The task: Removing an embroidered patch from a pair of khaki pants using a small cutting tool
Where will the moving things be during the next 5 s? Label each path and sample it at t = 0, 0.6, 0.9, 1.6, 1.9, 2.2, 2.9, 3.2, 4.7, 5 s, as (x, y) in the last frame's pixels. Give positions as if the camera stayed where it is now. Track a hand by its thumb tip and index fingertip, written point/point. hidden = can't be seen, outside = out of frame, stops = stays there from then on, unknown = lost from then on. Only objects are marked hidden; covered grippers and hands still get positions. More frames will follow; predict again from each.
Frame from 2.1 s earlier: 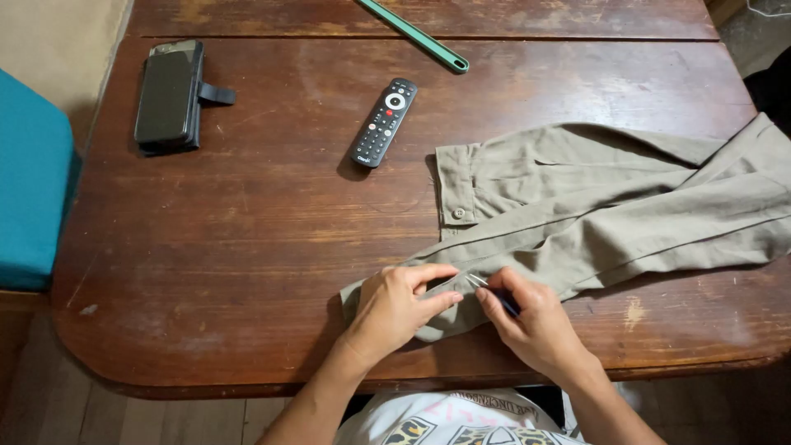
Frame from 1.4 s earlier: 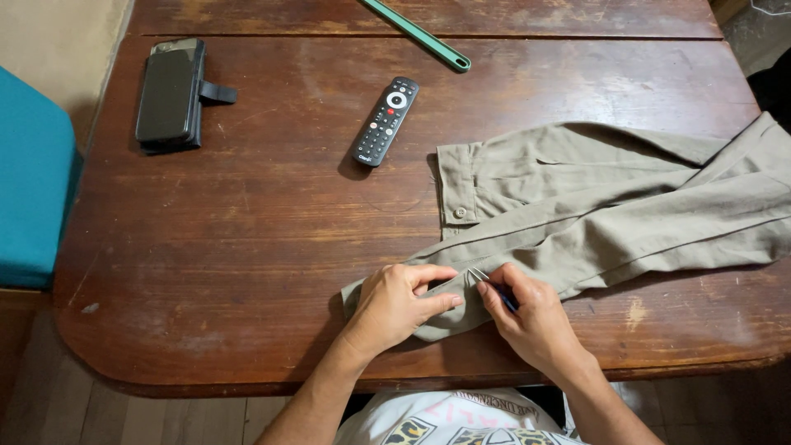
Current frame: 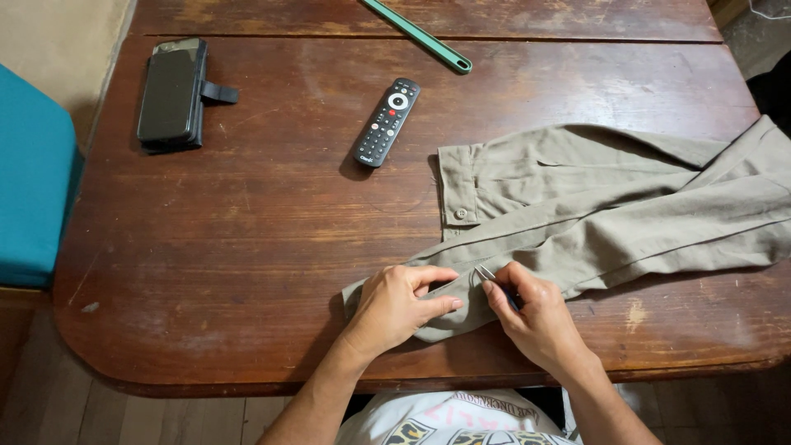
khaki garment: (595, 221) (595, 220) (595, 222) (595, 222) (596, 222) (595, 223) (593, 221) (597, 219) (576, 225) (577, 224)
small blue thread snips: (501, 287) (532, 276) (505, 281) (494, 314) (499, 306) (494, 287) (634, 347) hidden (455, 339) (456, 339)
left hand: (460, 302)/(456, 280) (458, 304)/(455, 280) (453, 308)/(457, 279) (454, 297)/(463, 290) (456, 304)/(458, 288) (459, 299)/(458, 297) (457, 320)/(446, 290) (433, 327)/(430, 289) (416, 323)/(413, 335) (417, 320)/(412, 335)
right hand: (487, 286)/(500, 295) (500, 276)/(505, 258) (478, 278)/(478, 269) (476, 317)/(465, 316) (475, 315)/(467, 315) (474, 294)/(465, 304) (607, 364)/(595, 362) (742, 419)/(729, 367) (438, 340)/(450, 348) (438, 339)/(449, 347)

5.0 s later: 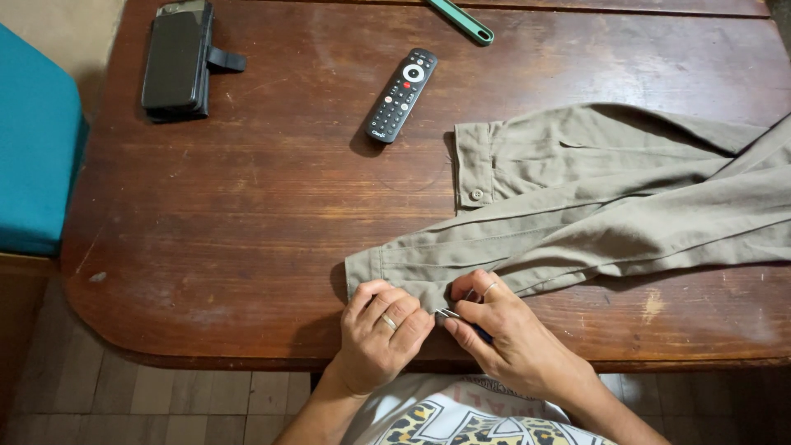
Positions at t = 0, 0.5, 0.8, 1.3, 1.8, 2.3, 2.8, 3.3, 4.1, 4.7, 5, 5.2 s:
small blue thread snips: (467, 324) (465, 323) (466, 323) (463, 322) (463, 324) (464, 324) (464, 321) (466, 307) (464, 321) (464, 311) (487, 310) (516, 296)
right hand: (448, 323)/(460, 331) (449, 323)/(457, 328) (448, 322)/(457, 327) (447, 324)/(457, 328) (447, 324)/(458, 330) (447, 325)/(455, 328) (447, 322)/(457, 326) (453, 309)/(470, 324) (446, 322)/(456, 331) (451, 310)/(466, 327) (474, 313)/(484, 326) (509, 296)/(503, 319)

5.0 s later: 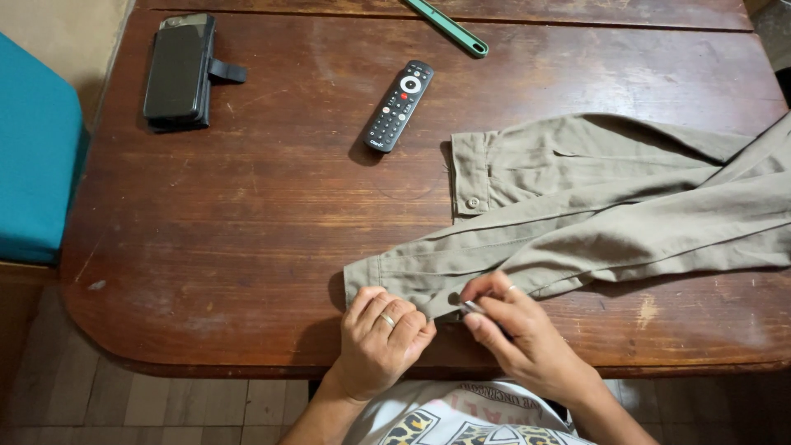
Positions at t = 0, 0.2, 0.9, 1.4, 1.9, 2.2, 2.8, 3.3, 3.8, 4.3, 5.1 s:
khaki garment: (601, 215) (602, 214) (610, 214) (608, 212) (606, 212) (606, 213) (605, 213) (600, 216) (551, 216) (538, 216) (537, 217)
small blue thread snips: (483, 315) (512, 300) (509, 291) (506, 321) (504, 321) (504, 319) (526, 299) (519, 285) (511, 295) (504, 296) (511, 275)
left hand: (424, 305)/(417, 325) (436, 300)/(413, 322) (462, 282)/(462, 295) (455, 297)/(448, 322) (456, 302)/(454, 317) (453, 299)/(451, 319) (448, 297)/(447, 321) (456, 291)/(441, 290) (447, 270)/(444, 281) stops
right hand: (471, 317)/(481, 331) (505, 301)/(499, 324) (496, 296)/(512, 317) (484, 320)/(515, 340) (488, 320)/(515, 340) (485, 317)/(516, 339) (494, 302)/(491, 277) (478, 282)/(477, 279) (480, 296)/(484, 306) (491, 301)/(485, 307) (496, 278)/(489, 284)

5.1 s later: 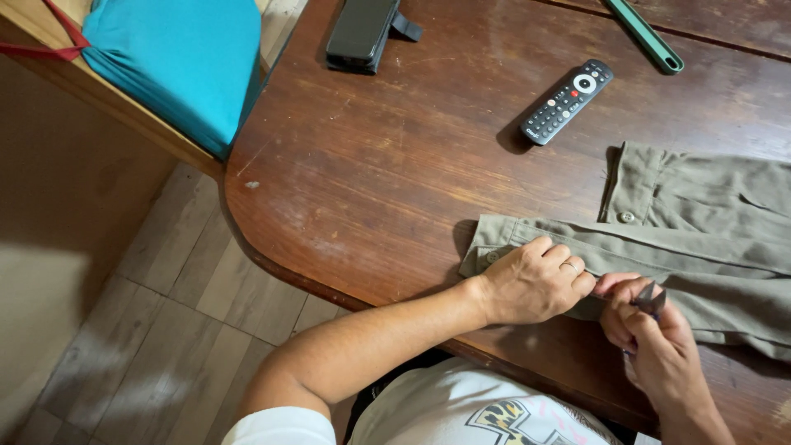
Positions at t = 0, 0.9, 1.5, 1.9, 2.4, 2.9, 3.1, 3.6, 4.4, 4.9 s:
khaki garment: (708, 258) (763, 261) outside outside outside outside outside outside outside outside
small blue thread snips: (645, 309) (642, 288) outside (743, 409) (713, 358) (649, 286) (679, 287) (654, 293) (655, 286) (676, 329)
left hand: (578, 275)/(569, 285) (569, 294)/(566, 287) (547, 285)/(556, 268) (553, 282)/(532, 267) (505, 296)/(493, 246) (569, 273)/(575, 242) (580, 274)/(594, 249) (553, 274)/(569, 268) (574, 298)/(571, 293) (575, 281)/(572, 291)
right hand: (623, 306)/(615, 310) (627, 292)/(629, 309) (710, 444)/outside outside (650, 335)/(654, 308) (610, 276)/(612, 268) (636, 277)/(639, 273) (618, 284)/(618, 286) (622, 274)/(617, 279) (649, 310)/(637, 297)

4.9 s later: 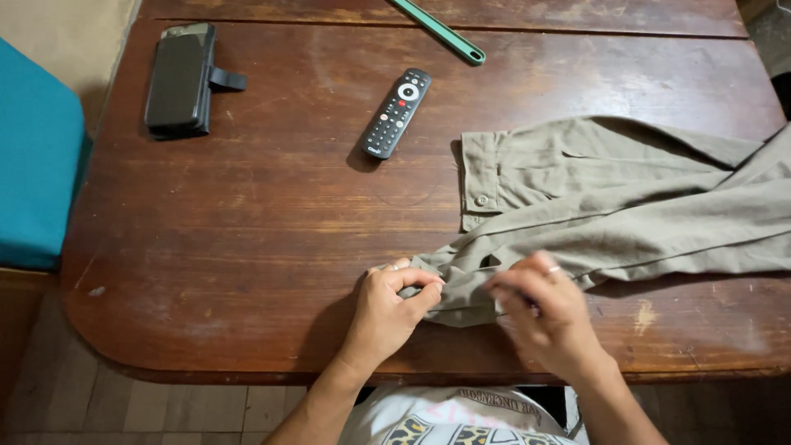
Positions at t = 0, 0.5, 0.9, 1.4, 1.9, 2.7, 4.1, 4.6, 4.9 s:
small blue thread snips: (524, 300) (496, 299) (496, 298) (515, 285) (507, 293) (506, 294) hidden (299, 403) (386, 351)
left hand: (438, 284)/(441, 293) (438, 286)/(441, 291) (437, 288)/(440, 294) (438, 287)/(438, 297) (439, 286)/(438, 298) (438, 287)/(439, 295) (460, 292)/(441, 273) (464, 296)/(441, 273) (466, 296)/(443, 276)
right hand: (500, 290)/(488, 282) (477, 305)/(499, 300) (479, 303)/(500, 299) (498, 289)/(521, 292) (486, 298)/(505, 293) (485, 298)/(502, 294) (349, 259)/(334, 252) (331, 378)/(335, 355) (463, 293)/(460, 272)

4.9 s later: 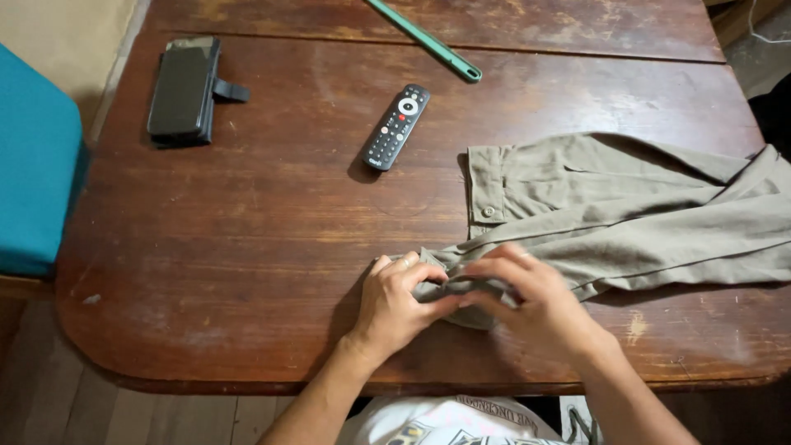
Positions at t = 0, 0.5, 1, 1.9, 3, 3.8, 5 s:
small blue thread snips: (387, 356) (507, 284) (486, 300) (476, 269) (490, 261) (483, 261) (645, 362)
left hand: (467, 302)/(443, 282) (463, 289)/(444, 281) (452, 288)/(451, 279) (456, 293)/(442, 285) (445, 292)/(441, 282) (427, 293)/(430, 284) (429, 305)/(431, 269)
right hand: (464, 299)/(461, 277) (483, 277)/(479, 270) (494, 310)/(477, 289) (461, 277)/(455, 284) (473, 270)/(467, 271) (469, 272)/(470, 281) (601, 385)/(597, 376)

